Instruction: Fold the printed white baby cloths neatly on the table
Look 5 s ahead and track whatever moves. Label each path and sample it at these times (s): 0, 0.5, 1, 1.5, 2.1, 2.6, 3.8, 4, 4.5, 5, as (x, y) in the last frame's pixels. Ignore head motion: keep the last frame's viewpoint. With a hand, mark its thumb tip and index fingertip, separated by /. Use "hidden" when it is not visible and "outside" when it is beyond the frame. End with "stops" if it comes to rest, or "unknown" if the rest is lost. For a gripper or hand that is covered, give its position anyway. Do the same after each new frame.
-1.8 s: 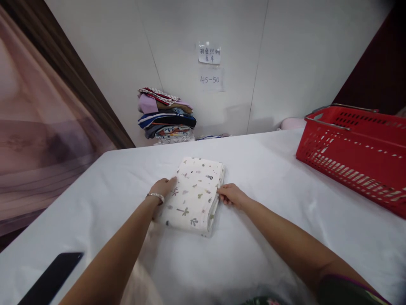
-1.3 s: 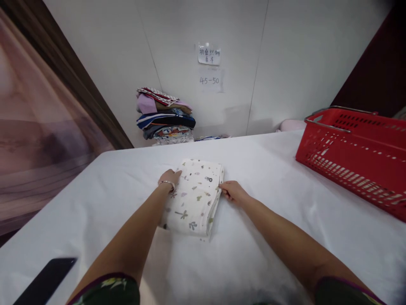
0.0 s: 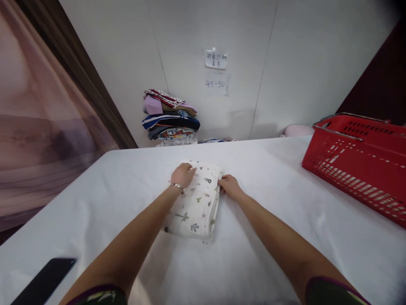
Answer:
left hand: (196, 169)/(192, 169) (220, 175)/(214, 177) (219, 173)/(216, 176) (219, 174)/(215, 176) (217, 173)/(216, 176) (215, 173)/(215, 177) (216, 173)/(215, 175) (217, 172)/(216, 173) (215, 173)/(216, 174) (219, 173)/(218, 173)
right hand: (218, 182)/(221, 180) (220, 179)/(222, 174) (220, 179)/(223, 173) (222, 176)/(224, 169) (220, 168)/(223, 165) (220, 171)/(223, 162) (220, 171)/(222, 169) stops

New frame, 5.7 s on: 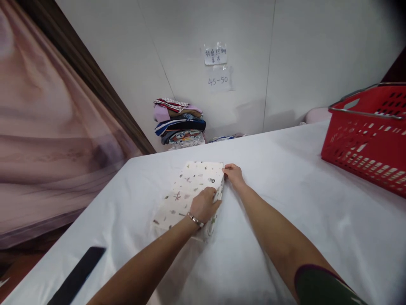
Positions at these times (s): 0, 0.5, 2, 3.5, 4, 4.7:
left hand: (219, 201)/(216, 193) (212, 207)/(210, 207) (215, 190)/(214, 193) (213, 188)/(214, 193) (216, 189)/(215, 191) (211, 207)/(210, 205)
right hand: (223, 169)/(224, 168) (221, 170)/(223, 167) (221, 183)/(224, 185) (219, 184)/(223, 188) (218, 183)/(223, 189) (214, 189)/(222, 195)

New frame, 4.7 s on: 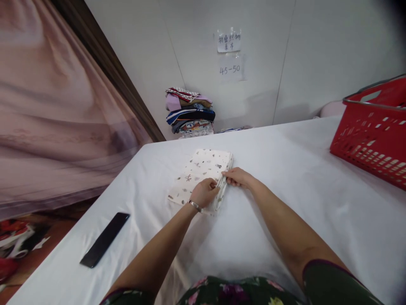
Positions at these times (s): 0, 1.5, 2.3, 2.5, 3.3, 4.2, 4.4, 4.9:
left hand: (217, 188)/(217, 186) (183, 181)/(181, 180) (184, 181)/(181, 180) (182, 180)/(182, 180) (210, 192)/(212, 189) (220, 195)/(218, 195) (220, 195)/(219, 195) (221, 197)/(221, 189)
right hand: (221, 173)/(228, 179) (211, 213)/(213, 214) (213, 214)/(219, 215) (211, 217)/(214, 218) (219, 197)/(216, 192) (226, 188)/(224, 182) (226, 182)/(225, 178) (229, 165)/(230, 163)

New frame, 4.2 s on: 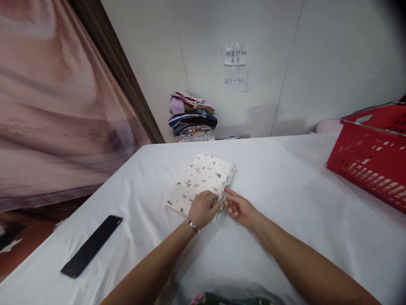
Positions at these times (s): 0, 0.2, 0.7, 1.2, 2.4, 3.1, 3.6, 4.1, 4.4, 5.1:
folded white printed baby cloth: (203, 186) (202, 186) (200, 187) (200, 187) (200, 187) (203, 191) (200, 192) (199, 199) (202, 200) (205, 202)
left hand: (221, 203)/(219, 202) (221, 203)/(219, 203) (222, 205)/(222, 197) (222, 205)/(222, 197) (230, 213)/(226, 199) (169, 207)/(174, 197) (167, 205)/(171, 191) (170, 212)/(174, 202) (191, 213)/(190, 198) (190, 213)/(190, 198)
right hand: (227, 196)/(224, 190) (228, 190)/(226, 186) (231, 173)/(231, 171) (228, 167)/(232, 169) (210, 178)/(213, 166) (204, 184)/(211, 172) (196, 197)/(206, 183) (192, 205)/(202, 189) (184, 183)/(189, 169) (189, 172)/(194, 163)

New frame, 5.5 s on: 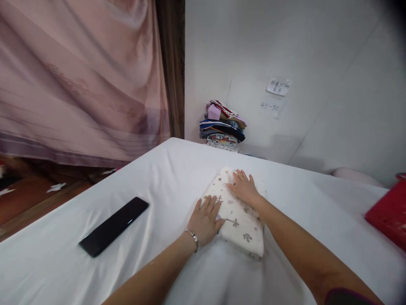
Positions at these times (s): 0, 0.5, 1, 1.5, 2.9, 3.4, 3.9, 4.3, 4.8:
left hand: (224, 218)/(221, 203) (223, 217)/(223, 203) (223, 216)/(223, 203) (246, 247)/(251, 233) (251, 247)/(262, 231) (250, 248)/(264, 238) (247, 251)/(262, 236) (248, 246)/(265, 233) (249, 243)/(266, 231)
right hand: (230, 184)/(235, 174) (247, 189)/(250, 181) (275, 218)/(269, 210) (267, 250)/(258, 239) (266, 198)/(266, 193) (264, 191)/(265, 186) (264, 189)/(270, 186) (258, 185)/(265, 180) (258, 188)/(262, 185)

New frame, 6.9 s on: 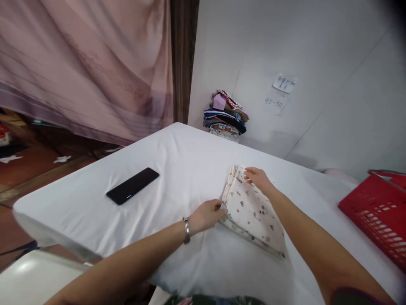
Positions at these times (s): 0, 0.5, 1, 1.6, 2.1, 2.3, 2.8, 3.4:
folded white printed baby cloth: (251, 213) (249, 213) (251, 209) (249, 205) (248, 206) (249, 206) (248, 204) (252, 206)
left hand: (227, 210)/(226, 210) (230, 174)/(228, 174) (231, 173)/(231, 172) (231, 173)/(231, 172) (231, 173)/(231, 172) (231, 173)/(231, 172) (231, 164)/(231, 172) (245, 178)/(238, 174)
right hand: (245, 175)/(244, 172) (250, 173)/(247, 171) (244, 168)/(242, 166) (245, 166)/(240, 164) (241, 169)/(235, 165) (242, 169)/(237, 166) (241, 165)/(235, 164) (248, 160)/(243, 157)

